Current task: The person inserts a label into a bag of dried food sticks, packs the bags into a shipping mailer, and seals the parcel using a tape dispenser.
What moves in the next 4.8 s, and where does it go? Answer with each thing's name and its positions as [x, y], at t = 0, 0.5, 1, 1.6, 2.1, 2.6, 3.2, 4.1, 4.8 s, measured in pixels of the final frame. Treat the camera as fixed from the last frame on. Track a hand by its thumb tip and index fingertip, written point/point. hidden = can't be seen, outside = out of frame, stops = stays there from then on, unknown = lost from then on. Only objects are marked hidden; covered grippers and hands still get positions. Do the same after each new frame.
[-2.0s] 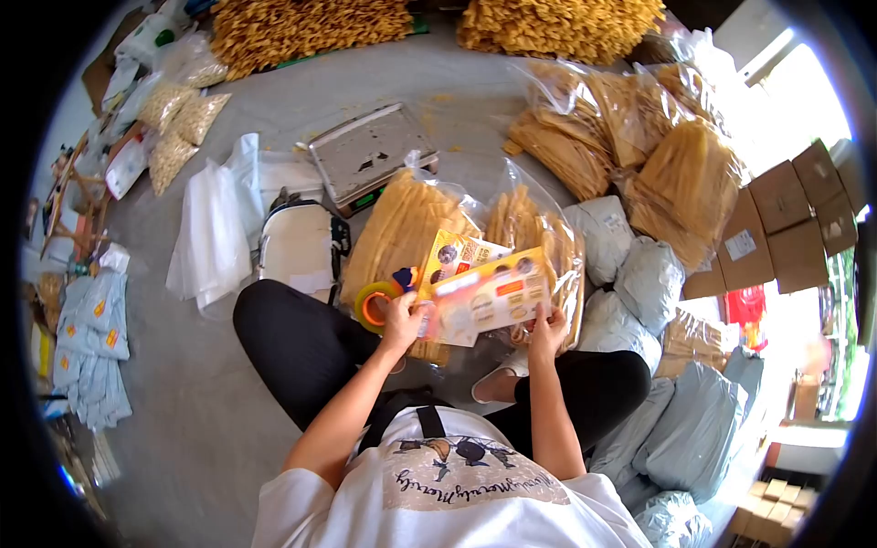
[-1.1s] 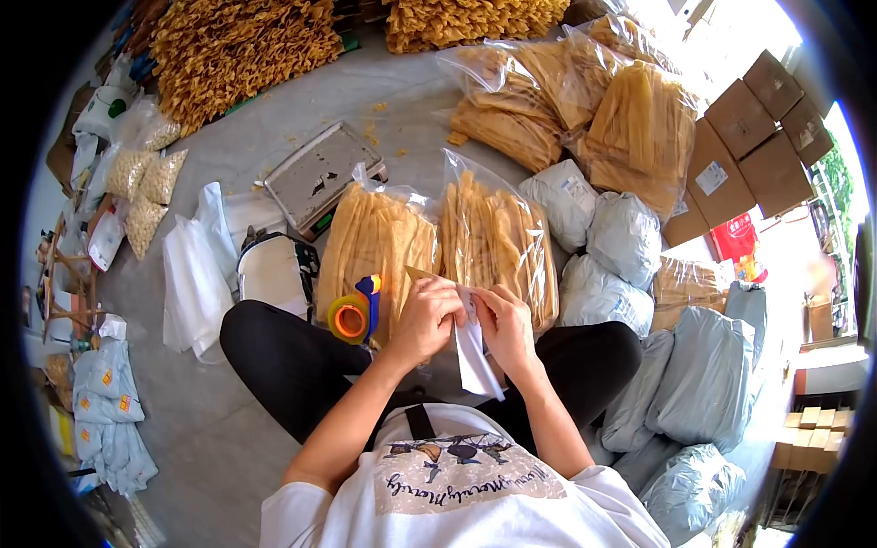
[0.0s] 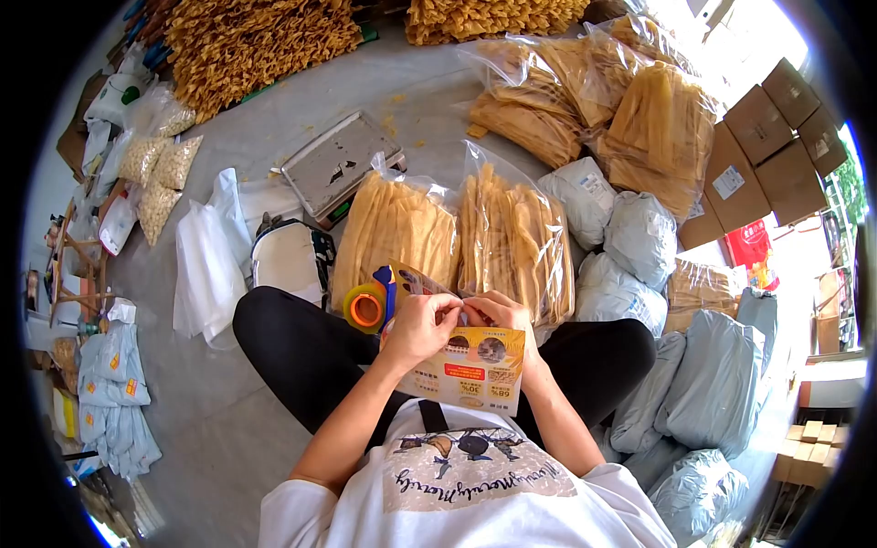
yellow and white product label: [428, 286] [441, 289] [444, 285] [444, 285] [480, 341] [495, 348] [579, 233] [550, 255] [544, 256]
yellow and white product label: [463, 367] [470, 378] [470, 372] [475, 378] [423, 372] [402, 361] [487, 266] [456, 328] [460, 304]
white label backing sheet: hidden hidden hidden hidden [484, 291] [477, 315] [529, 223] [463, 263] [375, 271]
left hand: [458, 309]/[459, 307] [469, 312]/[471, 312] [466, 313]/[468, 310] [470, 311]/[472, 311] [455, 304]/[459, 308] [455, 312]/[481, 274] [489, 233]/[495, 232] [433, 293]/[436, 301] [346, 277]/[346, 291]
right hand: [470, 319]/[471, 303] [473, 332]/[481, 311] [474, 330]/[478, 313] [474, 321]/[480, 315] [519, 288]/[522, 273] [509, 319]/[505, 311] [587, 246]/[588, 252] [520, 267]/[539, 241] [504, 299]/[510, 291]

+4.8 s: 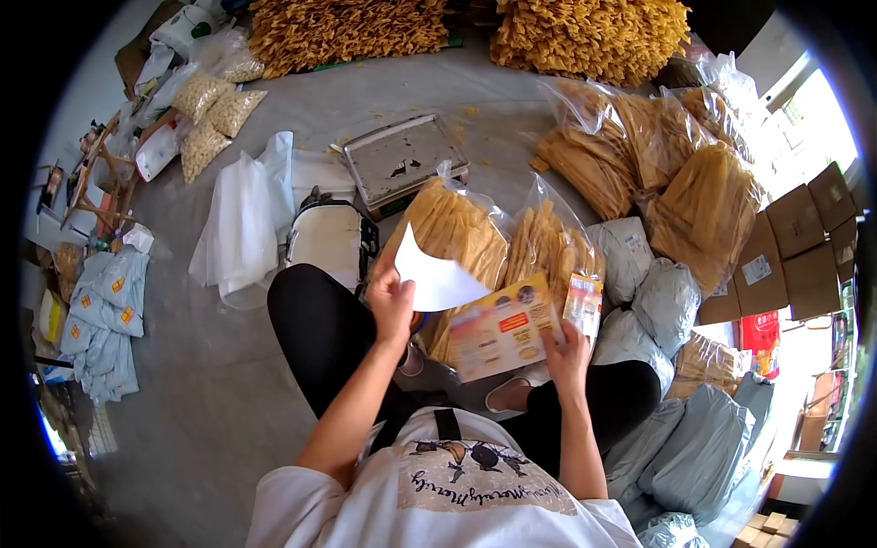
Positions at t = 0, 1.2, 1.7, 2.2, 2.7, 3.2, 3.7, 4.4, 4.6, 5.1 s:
yellow and white product label: [503, 329] [470, 324] [459, 318] [454, 337] [449, 309] [446, 304] [447, 329] [460, 364] [450, 363] [439, 308]
white label backing sheet: [433, 278] [406, 355] [361, 309] [410, 376] [418, 387] [426, 396] [430, 398] [415, 388] [412, 390] [399, 394]
blue and orange tape dispenser: hidden [404, 293] [312, 262] [321, 271] stops
left hand: [402, 276]/[399, 289] [422, 313]/[411, 313] [335, 260]/[327, 263] [437, 311]/[443, 302] [453, 312]/[456, 313] [459, 327]/[463, 325] [458, 328]/[462, 328] [452, 333]/[455, 332] [446, 336]/[450, 338] [455, 345]/[458, 342]
right hand: [545, 335]/[551, 329] [495, 315]/[496, 300] [481, 309]/[484, 294] [453, 311]/[452, 300] [468, 328]/[462, 311] [473, 327]/[470, 321] [465, 327]/[472, 328] [464, 330]/[464, 331] [473, 327]/[473, 327] [452, 350]/[451, 319]

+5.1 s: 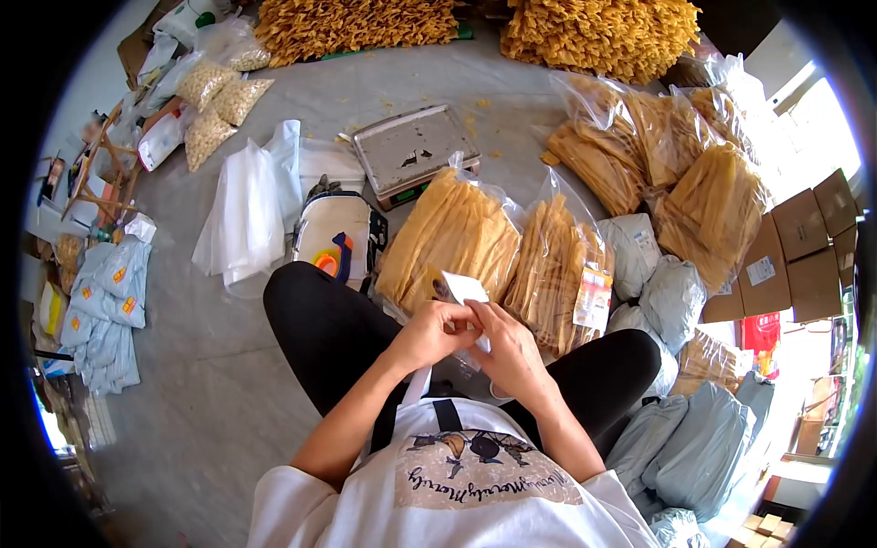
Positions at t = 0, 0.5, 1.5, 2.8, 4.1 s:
yellow and white product label: [459, 299] [453, 307] [452, 275] [457, 265] [467, 267]
white label backing sheet: [417, 386] [388, 329] [353, 263] [374, 250] [539, 345]
white label backing sheet: [466, 290] [429, 326] [387, 232] [410, 280] [542, 342]
left hand: [474, 336]/[478, 333] [456, 276]/[454, 270] [350, 215]/[347, 215] [451, 241]/[459, 242] [533, 369]/[547, 344]
right hand: [473, 341]/[472, 310] [499, 286]/[506, 289] [439, 285]/[449, 250] [465, 307]/[492, 276] [543, 365]/[560, 308]

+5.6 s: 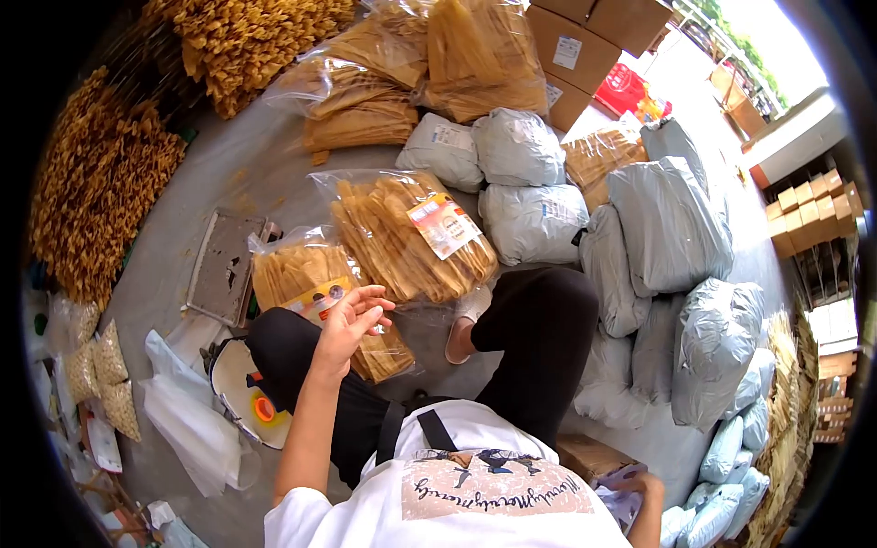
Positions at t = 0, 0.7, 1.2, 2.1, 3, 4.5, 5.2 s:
pale grey-blue plastic mailer: [171, 363] [171, 363] [171, 363] [171, 363] [186, 381] [240, 447] [238, 505]
left hand: [380, 308]/[383, 291] [270, 350]/[271, 332] [278, 392]/[253, 368] [230, 430]/[229, 426] [229, 419]/[229, 421] [303, 470]/[312, 472] [277, 544]/[274, 545]
right hand: [616, 489]/[628, 481] [624, 453]/[631, 446] [607, 354]/[606, 336] [356, 370]/[336, 335] [362, 373]/[352, 352] [371, 375]/[353, 352] [373, 378]/[356, 355]

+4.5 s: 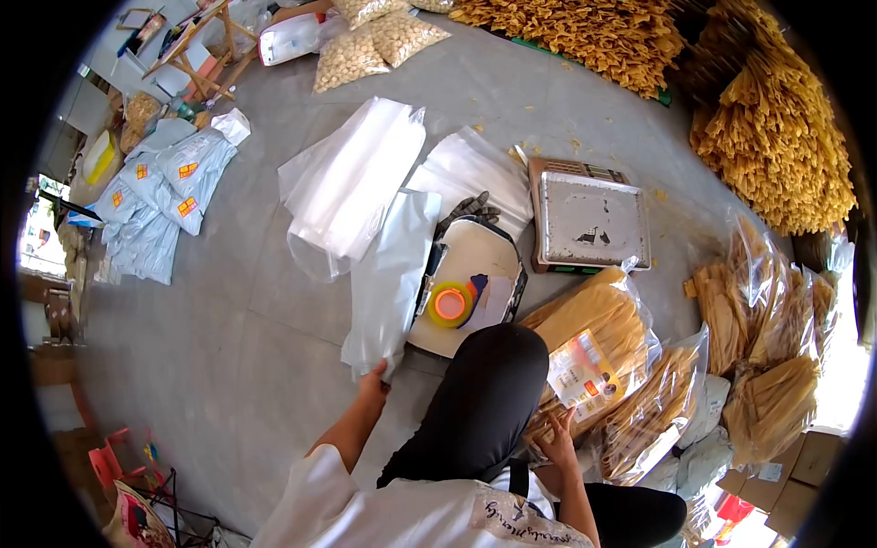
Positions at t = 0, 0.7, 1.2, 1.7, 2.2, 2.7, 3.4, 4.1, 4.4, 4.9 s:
yellow and white product label: [582, 374] [582, 374] [582, 374] [582, 374] [582, 374] [582, 374] [545, 428] [562, 469] [573, 494] outside
clear bag of dried food sticks: [586, 349] [586, 349] [586, 349] [586, 349] [586, 349] [586, 349] [578, 374] [656, 416] [695, 519] [574, 479]
pale grey-blue plastic mailer: [391, 281] [317, 315] [352, 345] [370, 332] [370, 319] [462, 326] [366, 458] [358, 433] [386, 391] [376, 281]
left hand: [383, 358]/[379, 361] [277, 357]/[273, 350] [428, 410]/[439, 387] [426, 344]/[413, 349] [331, 338]/[338, 336] [378, 377]/[384, 379] [314, 453]/[312, 447] [335, 435]/[323, 416] [330, 456]/[317, 436] outside
right hand: [534, 438]/[550, 411] [533, 443]/[548, 416] [531, 444]/[545, 418] [543, 441]/[553, 420] [610, 411]/[618, 398] [648, 311]/[656, 297] [682, 335]/[673, 340] [820, 382]/[822, 367] unknown

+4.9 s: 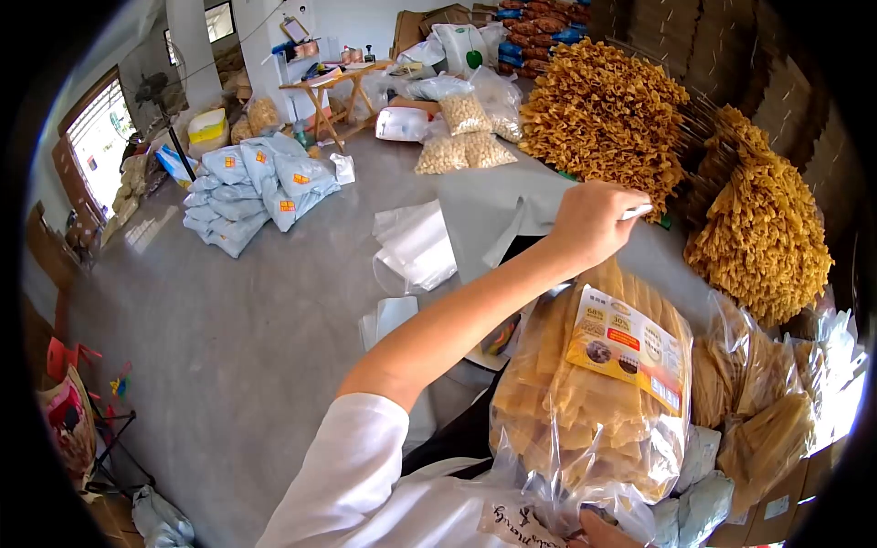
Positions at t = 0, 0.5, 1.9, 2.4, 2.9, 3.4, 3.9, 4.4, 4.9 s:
yellow and white product label: [626, 347] [612, 358] [613, 382] stops
pale grey-blue plastic mailer: [500, 219] [520, 245] [647, 268] [647, 240] [547, 235] [647, 273] [619, 309] [619, 296] [625, 331]
left hand: [643, 212]/[644, 202] [625, 175]/[604, 191] [562, 197]/[572, 186] [553, 162]/[547, 167] [538, 267]/[547, 268] [550, 213]/[551, 234] [513, 313]/[516, 321] [537, 287]/[529, 287] [508, 351]/[509, 350]
right hand: outside/[568, 529] [591, 482]/[632, 428] [753, 311]/[749, 285] [747, 288]/[744, 271] [670, 348]/[670, 339] [712, 356]/[721, 340] [686, 378]/[703, 354] [679, 398]/[685, 383] [667, 450]/[668, 441]

